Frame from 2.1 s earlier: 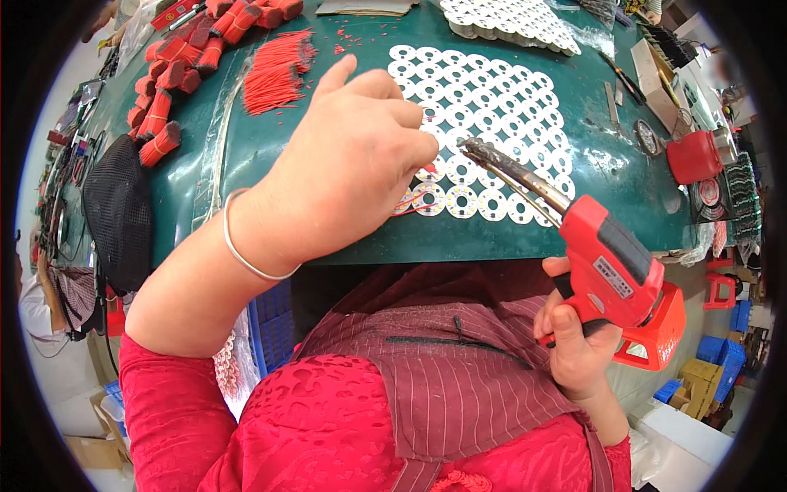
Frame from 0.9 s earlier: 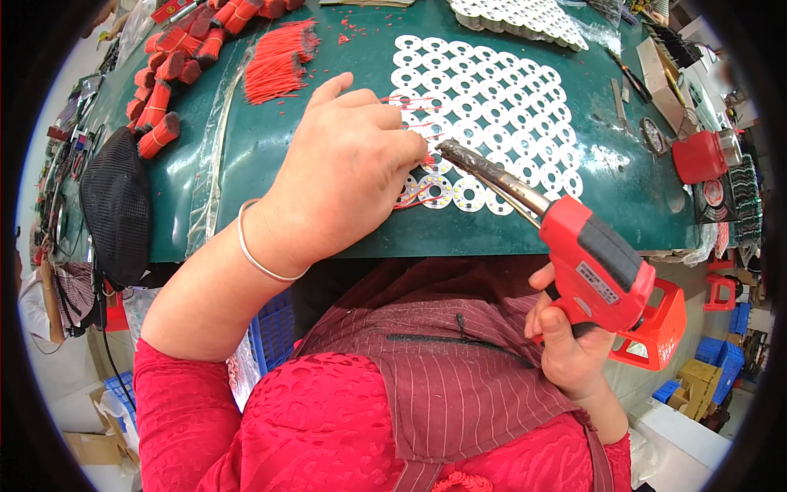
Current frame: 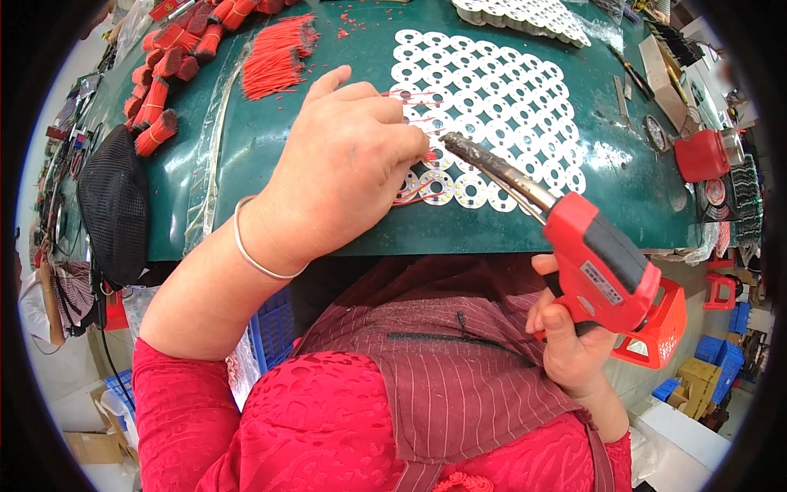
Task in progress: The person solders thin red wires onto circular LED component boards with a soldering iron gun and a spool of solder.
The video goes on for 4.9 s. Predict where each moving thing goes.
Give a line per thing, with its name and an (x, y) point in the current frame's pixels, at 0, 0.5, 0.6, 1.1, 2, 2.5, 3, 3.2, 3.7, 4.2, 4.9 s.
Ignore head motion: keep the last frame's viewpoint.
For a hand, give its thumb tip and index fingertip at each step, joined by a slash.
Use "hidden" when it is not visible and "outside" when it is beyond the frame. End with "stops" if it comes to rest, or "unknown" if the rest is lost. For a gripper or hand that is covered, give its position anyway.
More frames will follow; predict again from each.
red soldering gun: (580, 240) (582, 241) (581, 240) (573, 237) (588, 246) (591, 247) (586, 253) (588, 252) (579, 251) (591, 252) (584, 253)
small bunch of thin red wires: (427, 156) (426, 156) (427, 156) (425, 157) (418, 163) (441, 169) stops
left hand: (403, 153)/(413, 152) (403, 153)/(413, 151) (404, 153)/(414, 151) (403, 152)/(412, 148) (392, 159)/(402, 157) (417, 168)/(429, 166) (412, 165)/(423, 166) stops
right hand: (542, 310)/(558, 256) (546, 312)/(562, 255) (547, 311)/(560, 254) (539, 306)/(554, 260) (551, 314)/(566, 259) (560, 316)/(571, 258) (547, 324)/(562, 279) (550, 321)/(564, 272) (544, 321)/(558, 274) (555, 322)/(571, 267) (548, 326)/(562, 274)

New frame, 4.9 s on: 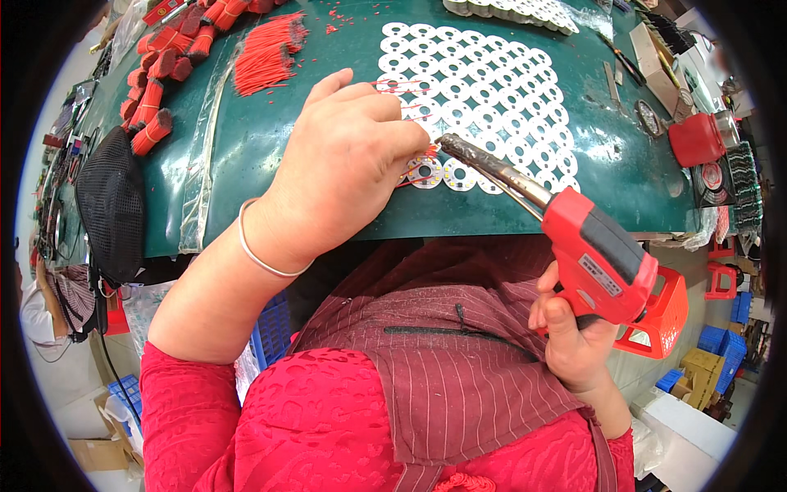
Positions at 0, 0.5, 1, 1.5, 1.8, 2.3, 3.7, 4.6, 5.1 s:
red soldering gun: (578, 234) (574, 232) (608, 233) (630, 238) (677, 226) (744, 172) (588, 161) (573, 162) (588, 162)
small bunch of thin red wires: (428, 151) (427, 152) (428, 152) (393, 155) (380, 137) (426, 121) (448, 98) stops
left hand: (399, 149)/(415, 149) (397, 151)/(415, 149) (400, 150)/(414, 149) (364, 152)/(375, 149) (358, 137)/(374, 123) (396, 113)/(408, 111) (425, 90)/(436, 89) stops
right hand: (545, 308)/(558, 257) (540, 303)/(557, 254) (573, 302)/(582, 246) (603, 310)/(603, 248) (653, 307)/(636, 250) (704, 225)/(713, 190) (569, 223)/(576, 176) (547, 227)/(561, 189) (560, 228)/(576, 177)

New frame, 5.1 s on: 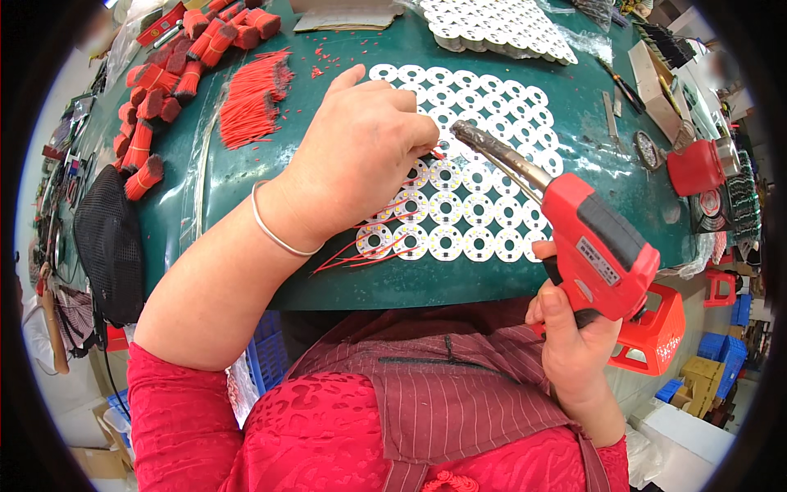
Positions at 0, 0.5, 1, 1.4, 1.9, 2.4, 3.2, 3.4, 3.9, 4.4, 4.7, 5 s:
red soldering gun: (579, 224) (586, 234) (583, 239) (579, 240) (572, 241) (592, 247) (577, 261) (573, 260) (564, 261) (582, 264) (591, 274) (587, 279)
small bunch of thin red wires: (435, 155) (445, 151) (446, 161) (445, 159) (444, 159) (442, 160) (436, 176) (435, 176) (435, 176) (433, 174) (443, 175) (444, 187)
left hand: (417, 144)/(421, 146) (431, 144)/(435, 139) (430, 155)/(434, 151) (431, 152)/(432, 150) (432, 152)/(433, 150) (433, 151)/(431, 150) (424, 166)/(421, 167) (421, 168)/(423, 170) (421, 168)/(423, 168) (420, 169)/(423, 168) (429, 168)/(435, 166) (432, 179)/(435, 183)
right hand: (545, 291)/(566, 239) (554, 296)/(569, 251) (554, 298)/(563, 263) (550, 303)/(555, 280) (535, 306)/(551, 273) (559, 306)/(565, 280) (534, 327)/(554, 288) (544, 320)/(561, 273) (529, 323)/(543, 294) (547, 323)/(565, 273) (556, 329)/(575, 280) (554, 334)/(569, 289)

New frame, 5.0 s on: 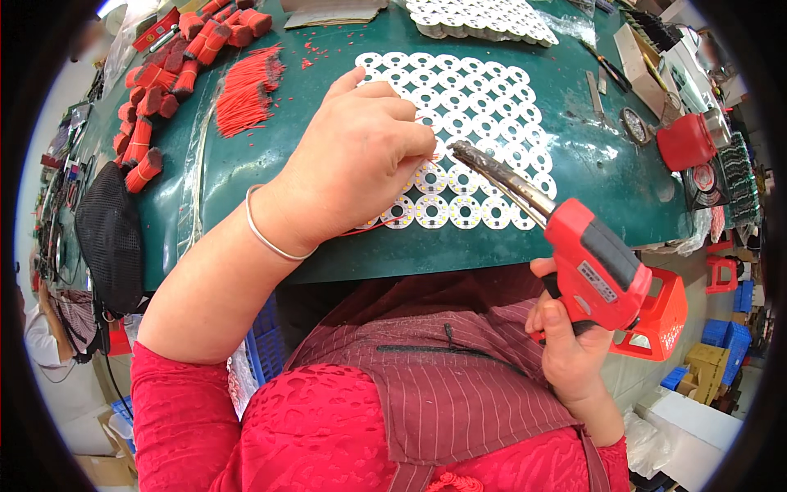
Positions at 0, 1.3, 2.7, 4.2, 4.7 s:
red soldering gun: (578, 245) (567, 243) (579, 259) (576, 260) (597, 270)
small bunch of thin red wires: (428, 160) (430, 162) (426, 168) (420, 176) (426, 179)
left hand: (416, 154)/(418, 156) (411, 153)/(417, 155) (408, 162)/(409, 163) (401, 167)/(406, 168) (402, 172)/(411, 170)
right hand: (548, 302)/(561, 256) (531, 305)/(547, 260) (540, 320)/(560, 269) (536, 321)/(554, 272) (561, 327)/(570, 278)

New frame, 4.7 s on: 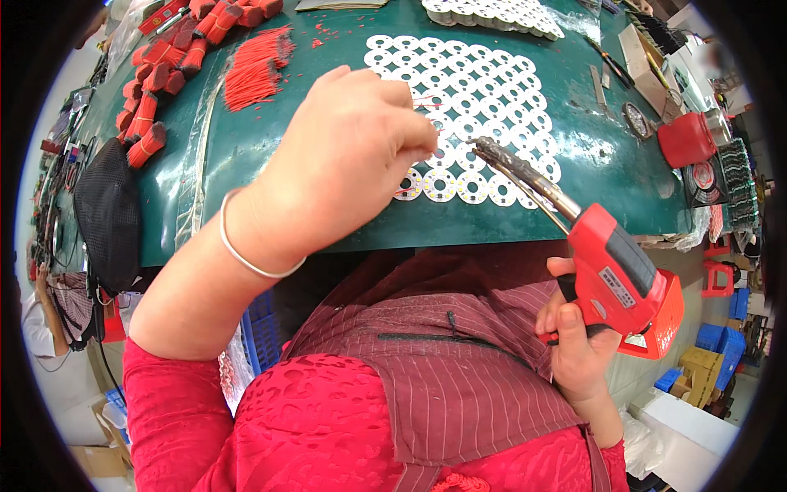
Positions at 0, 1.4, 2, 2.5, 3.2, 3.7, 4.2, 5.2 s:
red soldering gun: (600, 250) (571, 253) (585, 252) (591, 252) (588, 248) (591, 252) (589, 253) (582, 271)
small bunch of thin red wires: hidden hidden hidden hidden hidden (255, 89) (342, 115) (432, 192)
left hand: (410, 146)/(420, 144) (417, 166)/(431, 164) (418, 165)/(427, 162) (290, 91)/(302, 82) (243, 96)/(242, 99) (241, 93)/(242, 88) (304, 126)/(313, 117) (395, 198)/(412, 188)
right hand: (566, 305)/(573, 258) (537, 311)/(551, 272) (547, 308)/(560, 266) (562, 300)/(569, 261) (557, 303)/(568, 257) (558, 305)/(560, 273) (558, 306)/(563, 270) (544, 332)/(563, 281)

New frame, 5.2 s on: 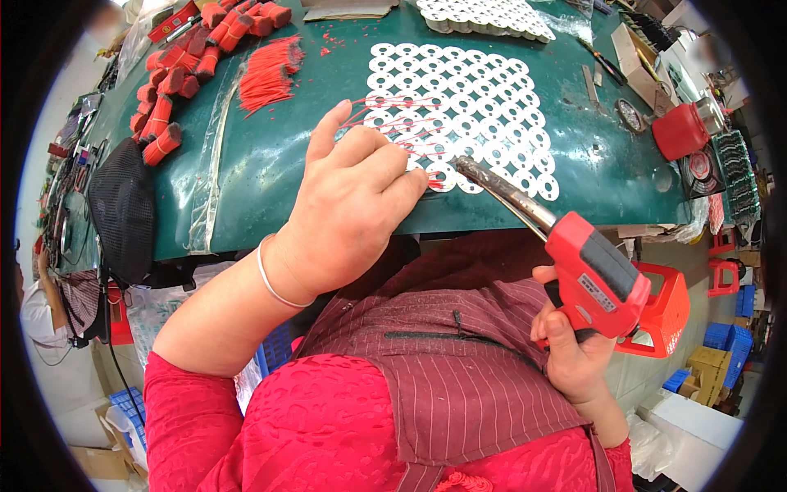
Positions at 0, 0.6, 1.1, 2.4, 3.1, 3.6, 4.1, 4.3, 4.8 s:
red soldering gun: (579, 255) (575, 254) (568, 252) (583, 256) (580, 264) (573, 267) (569, 271) (585, 269) (597, 259)
left hand: (399, 190)/(415, 180) (395, 185)/(411, 182) (396, 184)/(414, 180) (404, 188)/(418, 181) (412, 203)/(428, 188) (419, 204)/(422, 189) (410, 201)/(425, 187) (409, 201)/(426, 186) (403, 182)/(417, 175)
right hand: (545, 315)/(562, 265) (541, 315)/(558, 266) (537, 312)/(547, 277) (549, 313)/(564, 268) (548, 323)/(565, 273) (540, 327)/(553, 284) (537, 327)/(547, 295) (546, 325)/(558, 285) (563, 312)/(574, 267)

